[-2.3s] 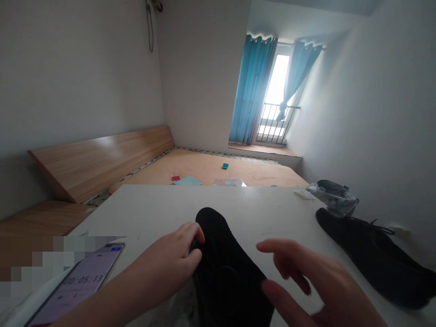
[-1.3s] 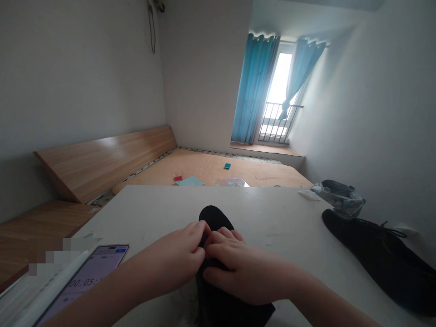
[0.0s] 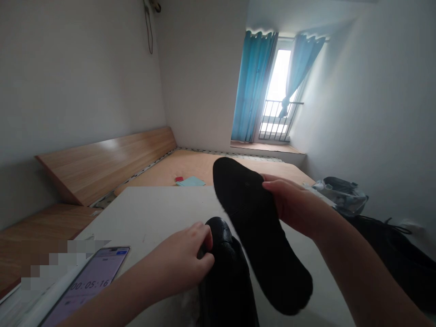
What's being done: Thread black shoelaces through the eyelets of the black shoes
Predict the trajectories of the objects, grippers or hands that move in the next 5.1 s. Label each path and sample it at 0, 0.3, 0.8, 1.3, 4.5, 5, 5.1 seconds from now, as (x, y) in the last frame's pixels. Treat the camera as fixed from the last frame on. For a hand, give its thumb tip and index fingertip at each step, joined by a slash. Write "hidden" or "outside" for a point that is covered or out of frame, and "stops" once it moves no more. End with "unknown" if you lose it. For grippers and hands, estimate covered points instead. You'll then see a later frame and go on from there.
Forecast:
black insole: (259, 234) (242, 239) (238, 236) (236, 216) hidden hidden hidden
black leather shoe: (225, 280) (233, 280) (232, 286) (239, 284) (233, 303) stops
left hand: (206, 258)/(209, 254) (223, 289)/(226, 246) (221, 246)/(226, 254) (228, 257)/(236, 244) (202, 266)/(239, 244) (206, 269)/(243, 248) (206, 269)/(242, 248)
right hand: (252, 191)/(249, 198) (233, 222)/(237, 222) (232, 262)/(231, 240) (229, 235)/(232, 223) unknown

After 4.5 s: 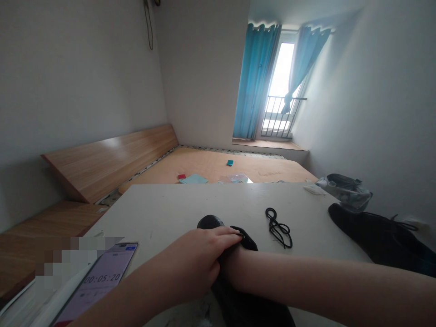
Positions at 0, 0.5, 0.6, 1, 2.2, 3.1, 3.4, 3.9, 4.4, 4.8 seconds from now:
black leather shoe: (244, 296) (247, 299) (246, 302) (233, 280) (240, 267) (230, 243) (245, 264) (247, 267) (249, 269) (242, 272)
black shoelace: (279, 229) (279, 229) (279, 229) (279, 229) (279, 229) (279, 229) (279, 229) (279, 229) (269, 230) (234, 208)
left hand: (212, 261)/(247, 240) (216, 263)/(251, 244) (216, 264)/(250, 244) (212, 264)/(251, 241) (241, 275)/(254, 266) (245, 282)/(246, 274) (231, 276)/(242, 260) (243, 285)/(244, 267) (236, 288)/(245, 276) (234, 217)/(232, 194)

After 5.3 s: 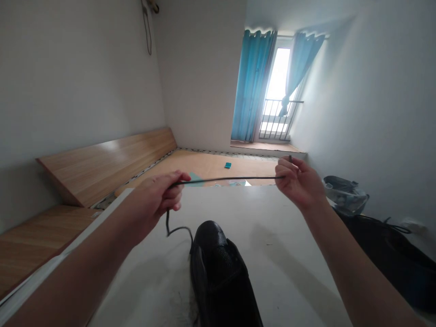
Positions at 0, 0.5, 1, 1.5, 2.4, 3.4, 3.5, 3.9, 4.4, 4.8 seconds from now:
black leather shoe: (224, 280) (224, 280) (225, 284) (224, 283) (223, 283) (224, 306) (224, 306) (224, 306) (217, 282) (220, 283)
black shoelace: (208, 180) (217, 185) (224, 218) (224, 218) (238, 242) (187, 221) (185, 231) (187, 220) (178, 266) (166, 298)
left hand: (184, 173)/(187, 183) (178, 174)/(190, 179) (224, 245)/(228, 247) (223, 250)/(229, 246) (224, 233)/(223, 238) (177, 191)/(193, 176) (170, 188)/(191, 174) (182, 192)/(183, 192) (197, 239)/(194, 252) (181, 254)/(182, 265)
right hand: (287, 161)/(294, 163) (282, 175)/(279, 176) (240, 242)/(239, 245) (237, 244)/(242, 247) (231, 235)/(231, 238) (184, 278)/(184, 277) (181, 290)/(188, 295) (213, 229)/(206, 242) (201, 239)/(211, 249) (213, 250)/(204, 252)

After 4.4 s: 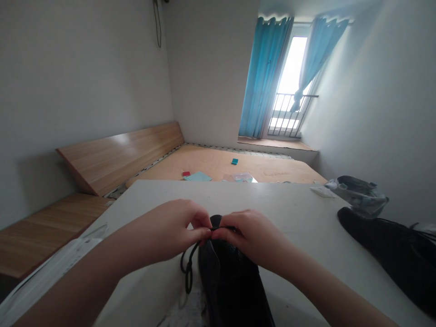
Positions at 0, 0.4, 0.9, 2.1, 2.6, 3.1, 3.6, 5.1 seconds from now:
black shoelace: (191, 257) (178, 287) (177, 294) (234, 206) (233, 207) (230, 215) (257, 229) (281, 231)
left hand: (210, 231)/(205, 244) (192, 246)/(193, 257) (199, 249)/(199, 263) (236, 207)/(233, 229) (230, 204)/(228, 200) (229, 202)/(234, 201) (223, 199)/(233, 195) (227, 234)/(239, 237)
right hand: (213, 232)/(222, 242) (224, 244)/(215, 246) (222, 247)/(213, 249) (236, 198)/(231, 206) (232, 199)/(226, 206) (227, 201)/(229, 218) (261, 203)/(265, 215) (305, 197)/(321, 236)

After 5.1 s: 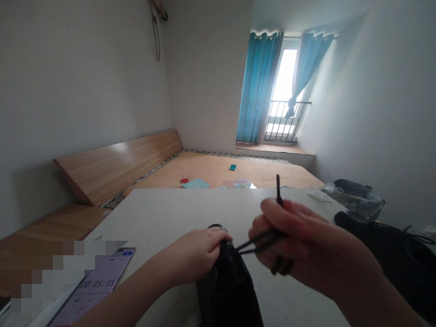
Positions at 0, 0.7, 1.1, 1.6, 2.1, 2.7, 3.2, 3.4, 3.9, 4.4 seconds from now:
black shoelace: (262, 242) (242, 203) (227, 206) (223, 229) (237, 246) (239, 241) (233, 238) (234, 236) (230, 231) (227, 225)
left hand: (222, 243)/(234, 246) (243, 229)/(224, 253) (225, 210)/(232, 241) (221, 218)/(219, 241) (230, 216)/(232, 224) (231, 222)/(232, 241) (227, 216)/(228, 240) (226, 215)/(227, 238) (225, 212)/(226, 232) (218, 207)/(213, 229)
right hand: (281, 209)/(299, 245) (256, 178)/(248, 181) (251, 187)/(248, 178) (225, 224)/(227, 225) (233, 242)/(239, 250) (224, 231)/(233, 242) (225, 234)/(226, 235) (227, 232)/(227, 236) (231, 238)/(228, 233) (235, 213)/(233, 226)

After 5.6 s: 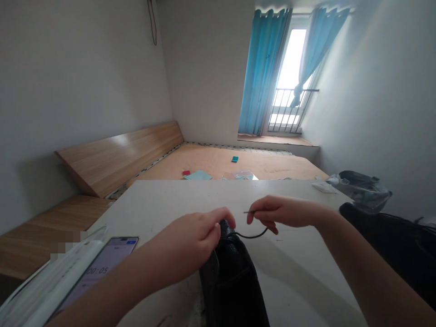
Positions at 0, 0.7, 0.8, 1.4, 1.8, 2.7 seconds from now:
black leather shoe: (233, 277) (234, 283) (234, 283) (234, 283) (230, 279) (232, 286)
black shoelace: (250, 236) (250, 244) (252, 245) (255, 251) (254, 239) (213, 248)
left hand: (220, 226)/(232, 231) (236, 250)/(240, 250) (237, 250)/(239, 252) (237, 232)/(236, 239) (216, 194)/(223, 177) (201, 246)/(206, 246)
right hand: (253, 214)/(253, 225) (251, 249)/(257, 259) (250, 249)/(256, 258) (245, 239)/(250, 249) (261, 185)/(271, 210) (224, 259)/(214, 258)

